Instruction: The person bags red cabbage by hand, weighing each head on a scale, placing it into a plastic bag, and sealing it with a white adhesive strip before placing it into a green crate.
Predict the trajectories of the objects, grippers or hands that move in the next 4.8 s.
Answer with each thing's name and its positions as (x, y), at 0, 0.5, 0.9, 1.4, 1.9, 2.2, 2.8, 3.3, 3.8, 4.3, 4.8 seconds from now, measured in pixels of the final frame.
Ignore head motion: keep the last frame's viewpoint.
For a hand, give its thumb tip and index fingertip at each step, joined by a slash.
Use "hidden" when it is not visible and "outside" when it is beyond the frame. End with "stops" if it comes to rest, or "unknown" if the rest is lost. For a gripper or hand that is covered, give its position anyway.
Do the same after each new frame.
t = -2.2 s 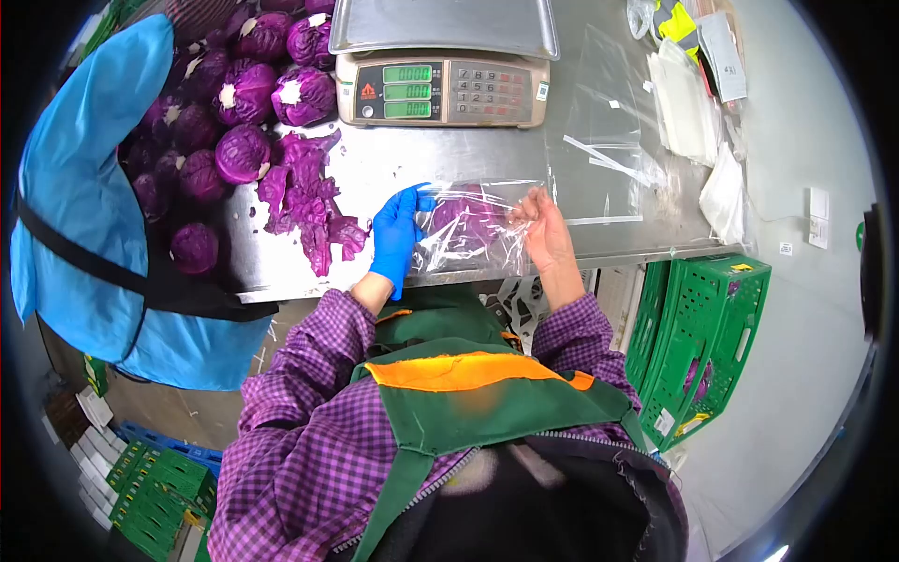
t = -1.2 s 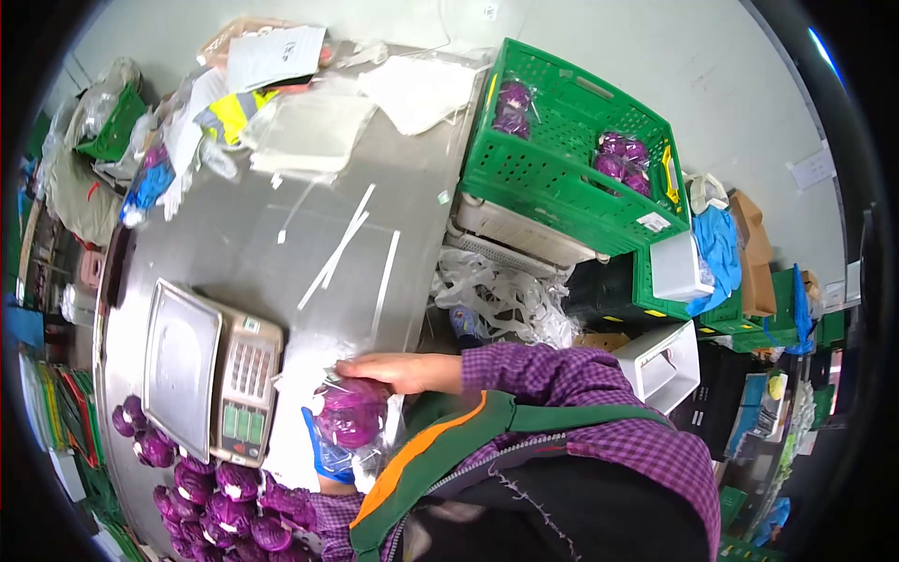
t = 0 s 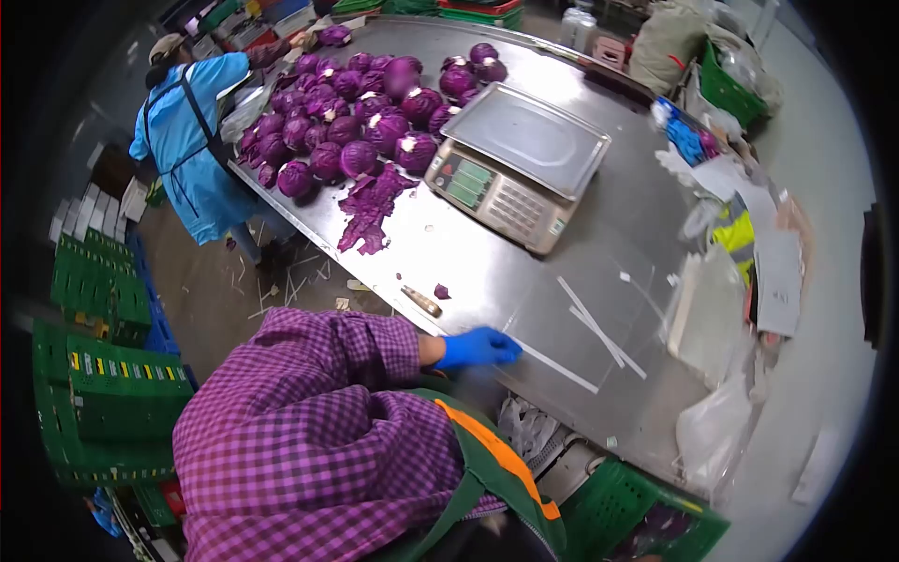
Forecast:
red cabbage: (386, 131) (391, 119) (388, 104) (513, 124) (516, 124) (516, 124) (516, 124) (516, 124) (511, 115) (474, 173) (480, 283)
clear plastic bag: (565, 337) (565, 337) (565, 337) (565, 337) (562, 337) (581, 349) (520, 329) (516, 238) (493, 134) (473, 192) (489, 309)
white adhesive backing strip: (556, 367) (556, 367) (555, 368) (554, 370) (553, 372) (576, 373) hidden hidden hidden hidden hidden
left hand: (513, 359)/(518, 352) (409, 119)/(365, 109) (361, 90)/(385, 94) (510, 115)/(502, 99) (521, 268)/(544, 255) (529, 315)/(563, 307) (490, 265)/(513, 293) (437, 149)/(452, 149) (475, 85)/(491, 93) (475, 133)/(493, 142) (459, 294)/(471, 298)
right hand: (670, 557)/(670, 559) (551, 275)/(553, 268) (471, 191)/(476, 184) (525, 160)/(534, 163) (602, 314)/(610, 312) (567, 339)/(572, 336) (594, 309)/(584, 310) (531, 209)/(517, 214) (549, 116)/(540, 118) (558, 161)/(541, 161) (467, 358)/(476, 341)

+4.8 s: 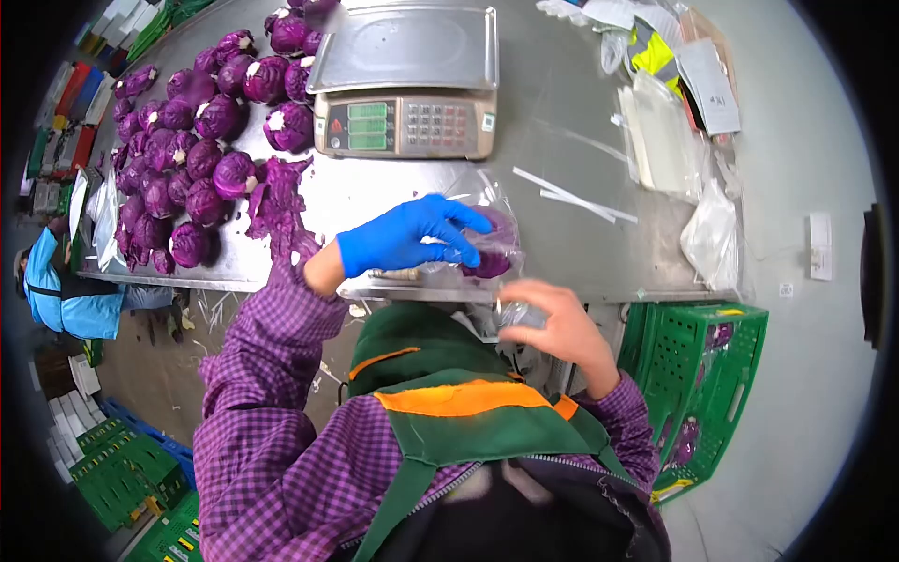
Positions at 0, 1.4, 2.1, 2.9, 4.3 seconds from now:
red cabbage: (485, 242) (419, 251) (412, 267) (412, 267) (406, 235)
clear plastic bag: (485, 250) (431, 291) (425, 323) (429, 329) (406, 239)
left hand: (462, 263)/(476, 259) (431, 343)/(447, 345) (392, 355)/(408, 358) (399, 365)/(413, 363) (357, 206)/(364, 207)
right hand: (510, 320)/(507, 298) (418, 270)/(466, 233) (457, 331)/(466, 302) (567, 421)/(563, 411) (456, 207)/(451, 219)

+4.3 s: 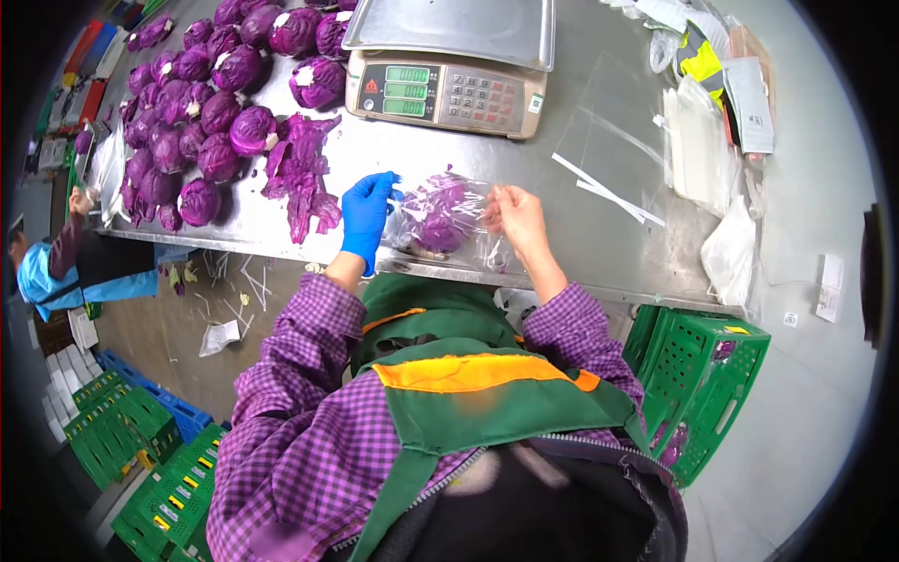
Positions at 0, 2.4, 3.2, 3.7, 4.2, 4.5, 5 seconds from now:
red cabbage: (296, 31) (296, 31) outside (417, 0) stops
clear plastic bag: (611, 152) (611, 152) (612, 162) (584, 182) (578, 254) (511, 188) (425, 29)
left hand: (390, 176)/(397, 177) (355, 81)/(334, 75) outside (569, 177)/(601, 140) (563, 205)/(591, 214) (450, 134)/(470, 136) outside
right hand: (495, 188)/(488, 200) (742, 331)/(739, 330) (599, 157)/(611, 155) (622, 220)/(620, 214) (628, 193)/(617, 185) (526, 130)/(512, 122) outside

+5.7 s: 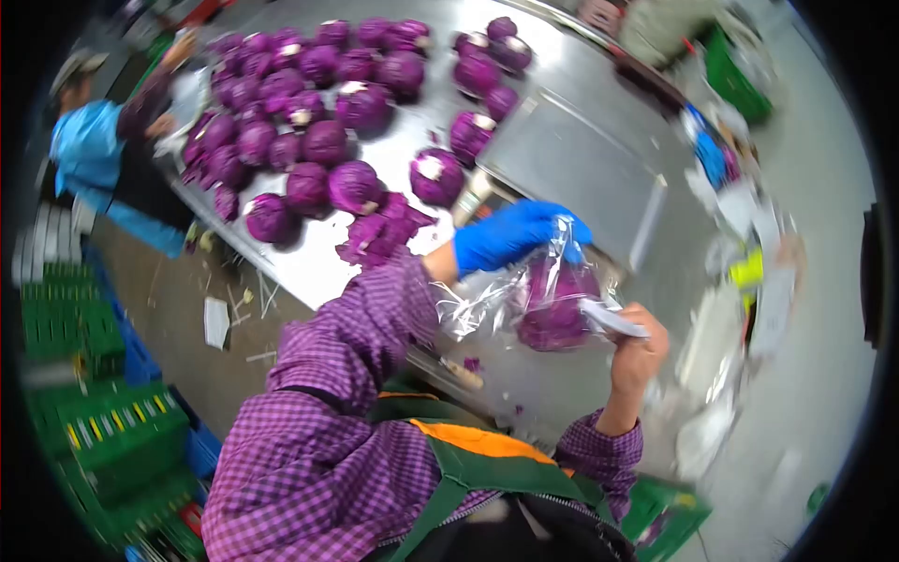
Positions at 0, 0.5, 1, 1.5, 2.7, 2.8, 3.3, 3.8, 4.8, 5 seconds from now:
red cabbage: (558, 299) (560, 408) (549, 401) (549, 403) (543, 390) (543, 390) (543, 390) (539, 389) (524, 402) (583, 468)
clear plastic bag: (527, 292) (569, 441) (554, 461) (534, 480) (538, 498) (541, 497) (550, 474) (547, 410) (539, 421) (608, 492)
white adhesive backing strip: (612, 319) (531, 458) (508, 484) (486, 506) outside outside hidden hidden hidden hidden
left hand: (569, 229)/(583, 238) (568, 396)/(578, 399) (563, 391)/(580, 387) (516, 459)/(539, 446) (481, 487)/(482, 491) (477, 486)/(478, 491) (493, 457)/(526, 438) (493, 381)/(493, 375) (532, 380)/(538, 378) (615, 433)/(610, 451)
right hand: (623, 324)/(613, 328) (537, 463)/(544, 449) (590, 438)/(585, 434) (523, 493)/(522, 487) outside outside (555, 474)/(566, 467) (583, 394)/(578, 392) (573, 410)/(556, 401) (613, 478)/(609, 472)

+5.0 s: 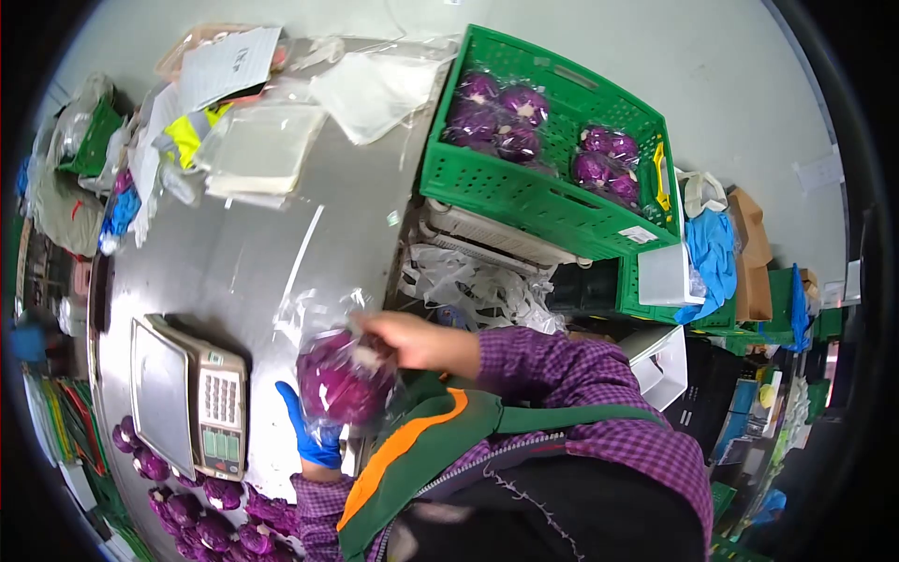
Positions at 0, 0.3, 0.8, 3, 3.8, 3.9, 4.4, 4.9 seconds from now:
red cabbage: (344, 377) (541, 175) (550, 202) hidden hidden hidden hidden hidden
red cabbage: hidden hidden hidden hidden (159, 426) (155, 426) (156, 444) (156, 444)
clear plastic bag: (341, 365) (544, 160) (551, 194) hidden hidden hidden hidden hidden
clear plastic bag: (270, 246) (270, 246) (270, 246) (270, 246) (270, 246) (265, 253) (265, 327) (266, 323)
white adhesive backing strip: (302, 253) (302, 253) (302, 253) (302, 253) (302, 253) (305, 248) (300, 308) (246, 354)
left hand: (277, 380)/(316, 348) (457, 267)/(440, 240) (508, 223)/(503, 210) unknown
right hand: (355, 317)/(346, 330) (575, 136)/(555, 134) (567, 178)/(561, 183) unknown

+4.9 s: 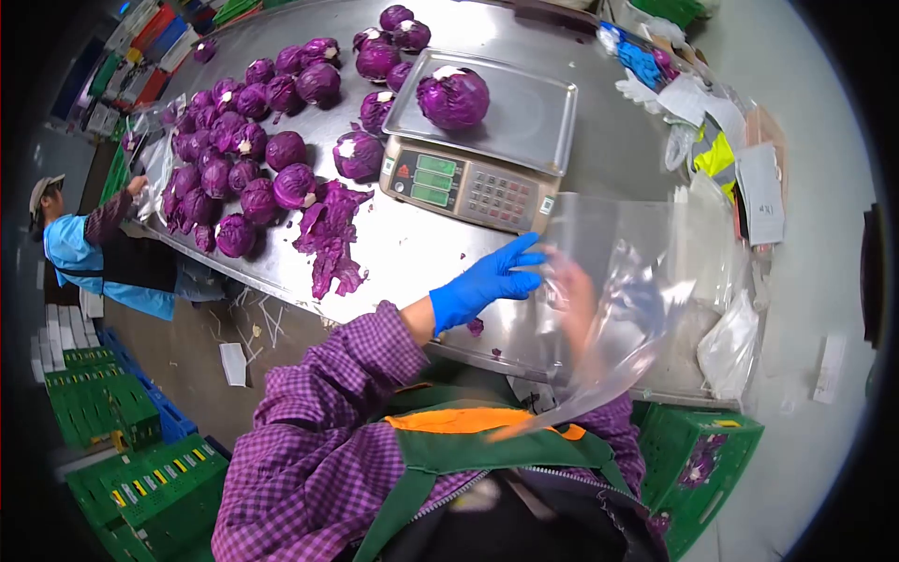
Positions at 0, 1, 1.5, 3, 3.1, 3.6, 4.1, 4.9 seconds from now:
red cabbage: (452, 98) (441, 139) (548, 264) (511, 355) (511, 355) (511, 355) (511, 355) (512, 341)
clear plastic bag: (611, 309) (417, 171) (535, 272) (491, 387) (490, 400) (496, 402) (498, 400) (510, 346)
white adhesive backing strip: (576, 262) (458, 115) (582, 314) (465, 447) (469, 453) hidden hidden hidden
left hand: (533, 269)/(544, 252) (408, 111)/(422, 101) (524, 215)/(540, 220) (428, 419)/(437, 423) (428, 425)/(439, 427) (441, 435)/(448, 435) (433, 404)/(446, 382) (484, 307)/(483, 304)
right hand: (559, 266)/(554, 255) (484, 113)/(479, 113) (594, 284)/(592, 293) (523, 456)/(525, 446) (526, 467)/(532, 456) (448, 464)/(454, 459) (542, 477)/(546, 462) (567, 338)/(558, 343)

